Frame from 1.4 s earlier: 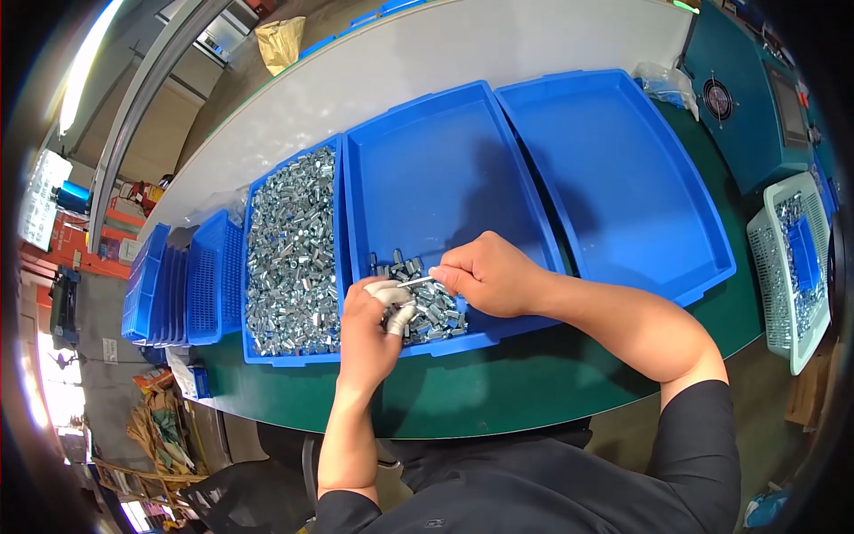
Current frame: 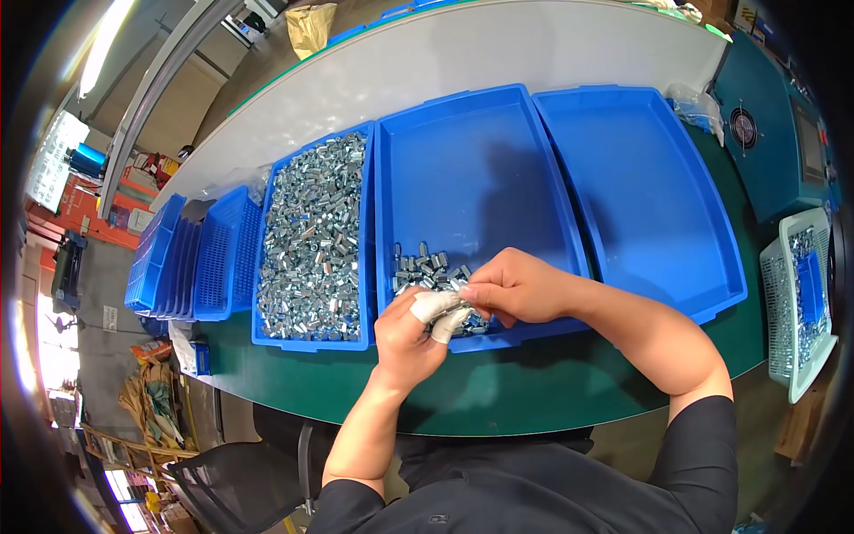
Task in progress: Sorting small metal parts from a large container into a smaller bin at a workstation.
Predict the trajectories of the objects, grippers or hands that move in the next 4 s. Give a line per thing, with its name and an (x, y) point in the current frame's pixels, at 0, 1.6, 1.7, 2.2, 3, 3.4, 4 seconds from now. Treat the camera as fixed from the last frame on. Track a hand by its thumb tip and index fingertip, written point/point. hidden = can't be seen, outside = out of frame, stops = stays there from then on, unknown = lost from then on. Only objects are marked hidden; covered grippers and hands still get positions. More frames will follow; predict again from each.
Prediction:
thin metal gauge pin: (460, 298) (436, 273) (437, 273) (436, 274) (446, 285) (459, 300) (445, 301)
silver coupling nut: hidden hidden hidden hidden (427, 290) (451, 302) (426, 302)
left hand: (465, 308)/(453, 297) (398, 283)/(405, 263) (398, 281)/(404, 265) (404, 278)/(407, 263) (420, 295)/(417, 285) (446, 306)/(441, 294) (420, 298)/(417, 295)
right hand: (461, 292)/(490, 316) (456, 269)/(481, 287) (459, 267)/(482, 287) (459, 269)/(483, 287) (463, 276)/(488, 287) (466, 296)/(487, 307) (465, 289)/(490, 300)

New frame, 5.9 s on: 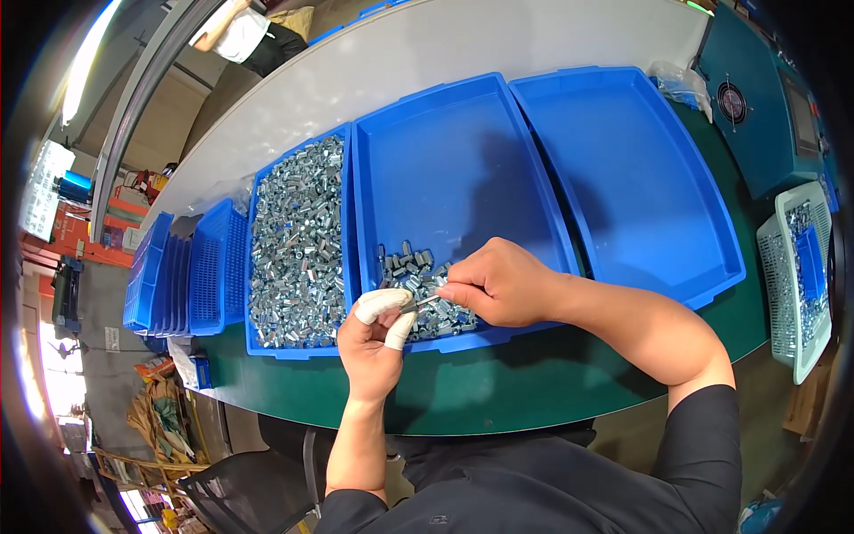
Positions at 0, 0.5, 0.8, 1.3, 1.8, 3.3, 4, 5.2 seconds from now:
thin metal gauge pin: (428, 300) (444, 301) (444, 304) (430, 272) (425, 276) (437, 291) (431, 280) (423, 267)
silver coupling nut: (407, 306) (438, 304) (438, 309) hidden hidden hidden hidden hidden
left hand: (411, 314)/(403, 296) (439, 312)/(431, 305) (436, 308)/(430, 298) (388, 281)/(386, 251) (411, 280)/(413, 268) (423, 286)/(421, 288) (427, 286)/(417, 278) (360, 274)/(355, 252)
right hand: (446, 291)/(479, 294) (448, 297)/(474, 307) (446, 293)/(471, 309) (446, 258)/(469, 281) (443, 266)/(463, 285) (440, 289)/(471, 290) (437, 272)/(461, 292) (444, 255)/(468, 283)

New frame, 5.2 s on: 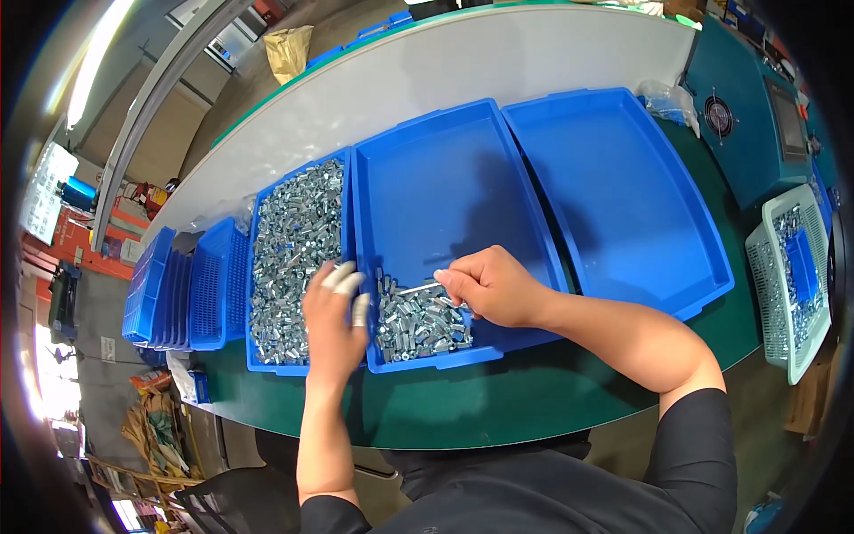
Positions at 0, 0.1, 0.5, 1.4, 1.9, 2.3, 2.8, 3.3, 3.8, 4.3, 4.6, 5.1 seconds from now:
thin metal gauge pin: (419, 288) (423, 281) (418, 282) (415, 283) (418, 286) (429, 300) (449, 307) (444, 297) (437, 263) (446, 266) (445, 262) (459, 266)
silver coupling nut: hidden hidden hidden (378, 277) (389, 290) (410, 303) (444, 314) (419, 304) hidden hidden hidden hidden
left hand: (359, 294)/(353, 273) (379, 286)/(374, 265) (371, 283)/(370, 278) (375, 278)/(372, 271) (388, 292)/(381, 278) (409, 299)/(404, 295) (440, 315)/(437, 310) (411, 304)/(408, 300) (413, 294)/(413, 269) (427, 299)/(435, 280) (419, 269)/(419, 263) (435, 276)/(431, 268)
right hand: (438, 276)/(462, 303) (442, 270)/(463, 298) (437, 268)/(462, 296) (433, 269)/(455, 295) (436, 274)/(454, 294) (444, 293)/(459, 299) (448, 297)/(474, 321) (459, 280)/(480, 308) (456, 251)/(474, 283) (462, 256)/(478, 285) (462, 251)/(477, 280) (469, 259)/(489, 283)

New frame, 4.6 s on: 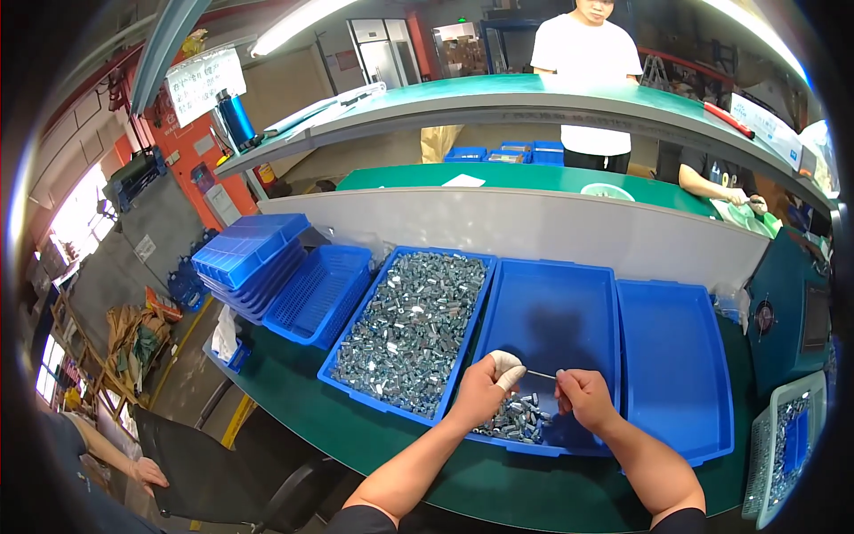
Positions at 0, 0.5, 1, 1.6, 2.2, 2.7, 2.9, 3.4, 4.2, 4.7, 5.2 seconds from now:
thin metal gauge pin: (542, 375) (548, 382) (543, 403) (544, 400) (547, 402) (551, 381) (545, 376) (543, 374) (539, 379) (536, 391) (550, 397)
silver coupling nut: (520, 368) (530, 379) (535, 405) (535, 403) (540, 404) (515, 378) hidden hidden hidden hidden hidden
silver coupling nut: hidden hidden hidden hidden hidden hidden hidden hidden (517, 376) (516, 389) (537, 397)
left hand: (519, 372)/(520, 368) (532, 382)/(531, 375) (538, 408)/(537, 399) (536, 405)/(536, 397) (540, 406)/(539, 399) (512, 381)/(508, 373) (428, 359)/(422, 346) (484, 377)/(491, 369) (515, 374)/(522, 372) (512, 391)/(520, 381) (545, 398)/(541, 397)
right hand: (559, 372)/(558, 397) (560, 379)/(564, 402) (547, 394)/(556, 421) (548, 389)/(557, 418) (552, 388)/(559, 417) (565, 375)/(567, 403) (563, 368)/(564, 396) (562, 368)/(561, 396) (556, 374)/(558, 400) (551, 387)/(554, 406) (557, 392)/(563, 410)

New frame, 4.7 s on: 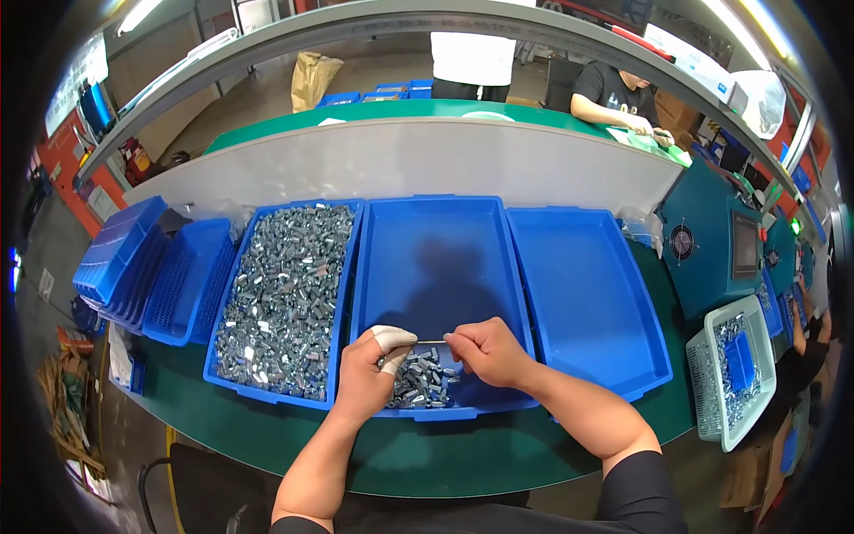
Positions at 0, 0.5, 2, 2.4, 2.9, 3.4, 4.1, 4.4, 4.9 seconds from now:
thin metal gauge pin: (431, 343) (449, 348) (455, 317) (454, 312) (438, 321) (430, 324) (422, 334) (424, 339) (450, 343)
silver coupling nut: (407, 346) (432, 351) hidden hidden hidden hidden hidden hidden hidden
silver coupling nut: hidden hidden hidden hidden hidden hidden (390, 364) (386, 337) (428, 346)
left hand: (403, 348)/(409, 336) (442, 351)/(438, 350) (410, 349)/(415, 344) (409, 343)/(413, 338) (403, 374)/(408, 350) (394, 381)/(398, 360) (383, 364)/(397, 350) (384, 345)/(387, 329) (426, 352)/(424, 342)
right hand: (446, 336)/(456, 357) (455, 342)/(468, 360) (471, 309)/(479, 340) (471, 305)/(478, 333) (458, 313)/(463, 343) (450, 314)/(456, 345) (443, 326)/(452, 356) (445, 332)/(455, 360) (459, 338)/(470, 361)

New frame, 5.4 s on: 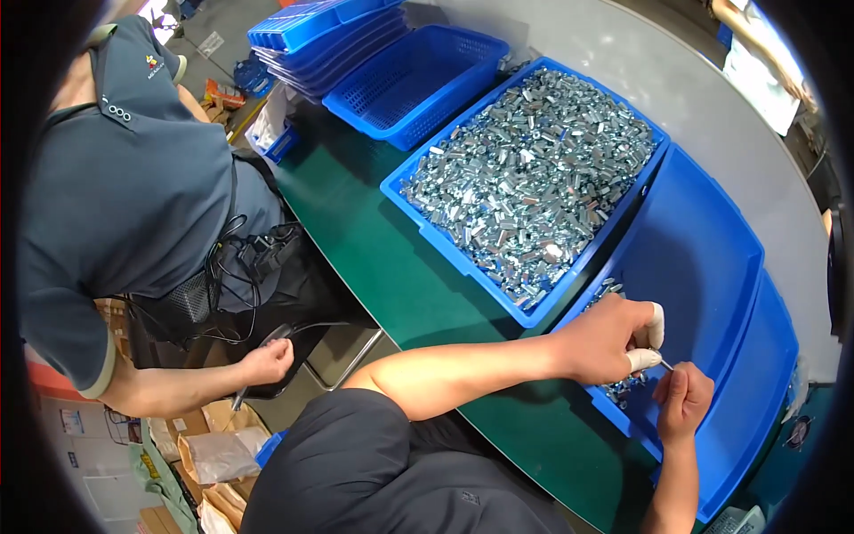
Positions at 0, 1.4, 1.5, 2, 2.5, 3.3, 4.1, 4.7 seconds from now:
thin metal gauge pin: (666, 364) (670, 327) (676, 327) (658, 337) (652, 352) (651, 367) (658, 332) (653, 336)
silver coupling nut: hidden hidden hidden (631, 334) (641, 339) (646, 371) hidden hidden
left hand: (655, 357)/(648, 346) (621, 277)/(642, 268) (622, 325)/(652, 320) (617, 332)/(637, 324) (637, 348)/(655, 329) (639, 380)/(650, 376) (604, 255)/(628, 240) (592, 309)/(626, 307)
right hand: (677, 365)/(663, 389) (690, 340)/(668, 365) (693, 341)/(670, 364) (679, 349)/(660, 374) (668, 356)/(657, 380) (653, 367)/(641, 400) (679, 343)/(660, 372) (672, 347)/(657, 374)

